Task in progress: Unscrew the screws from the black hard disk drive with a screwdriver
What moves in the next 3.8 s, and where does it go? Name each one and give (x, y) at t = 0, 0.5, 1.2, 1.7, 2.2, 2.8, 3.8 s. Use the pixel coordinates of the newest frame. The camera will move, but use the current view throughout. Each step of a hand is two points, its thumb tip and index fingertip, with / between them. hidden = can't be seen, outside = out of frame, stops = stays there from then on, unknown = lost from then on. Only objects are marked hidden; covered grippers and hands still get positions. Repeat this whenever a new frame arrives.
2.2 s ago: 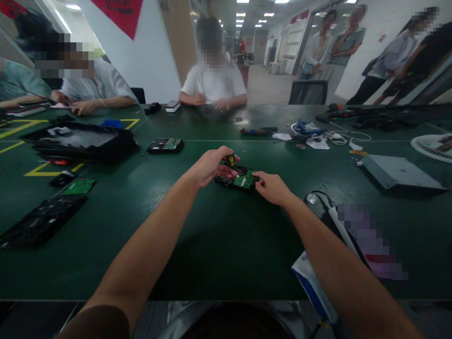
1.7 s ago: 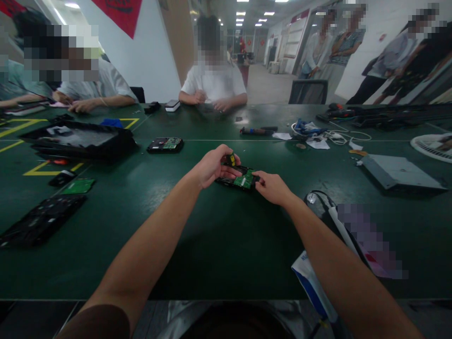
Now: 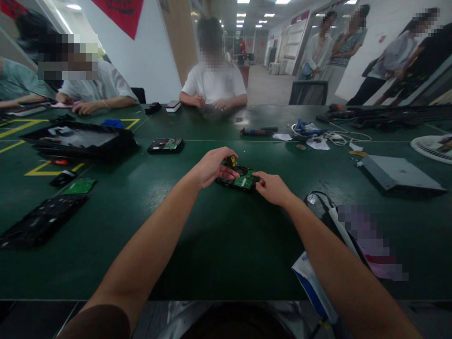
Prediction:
right hand: (257, 184)/(252, 175) (257, 183)/(252, 174) (257, 183)/(252, 174) (257, 183)/(252, 174) (257, 183)/(252, 174) (258, 183)/(253, 174) (272, 171)/(272, 169)

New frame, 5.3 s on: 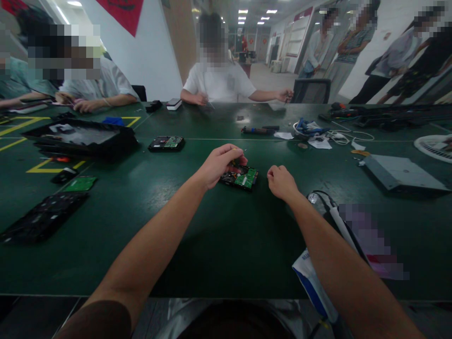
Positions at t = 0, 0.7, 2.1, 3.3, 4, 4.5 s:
left hand: (243, 151)/(242, 155) (245, 153)/(248, 158) (241, 149)/(247, 154) (236, 148)/(239, 151) (235, 148)/(242, 152) (232, 149)/(239, 154)
right hand: (270, 174)/(269, 174) (256, 179)/(251, 177) stops

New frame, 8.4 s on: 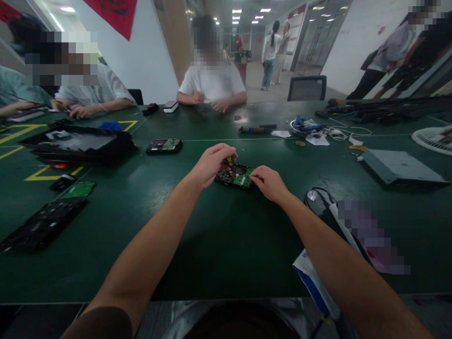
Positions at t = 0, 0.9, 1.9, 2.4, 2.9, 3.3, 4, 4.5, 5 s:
black and yellow screwdriver: (230, 162) (231, 160) (231, 159) (232, 159) (232, 160) (232, 160) (224, 158) (219, 152) (205, 179)
left hand: (235, 148)/(234, 154) (236, 147)/(237, 155) (235, 143)/(237, 153) (236, 145)/(239, 154) (236, 144)/(239, 153) (235, 144)/(238, 153) (229, 141)/(231, 152) (221, 135)/(224, 144) (223, 157)/(221, 164)
right hand: (252, 177)/(249, 179) (252, 176)/(249, 179) (248, 180)/(247, 180) (248, 183)/(245, 182) (246, 183)/(242, 183) (249, 178)/(247, 174) (241, 189)/(248, 174) (238, 195)/(249, 178) (242, 187)/(244, 178)

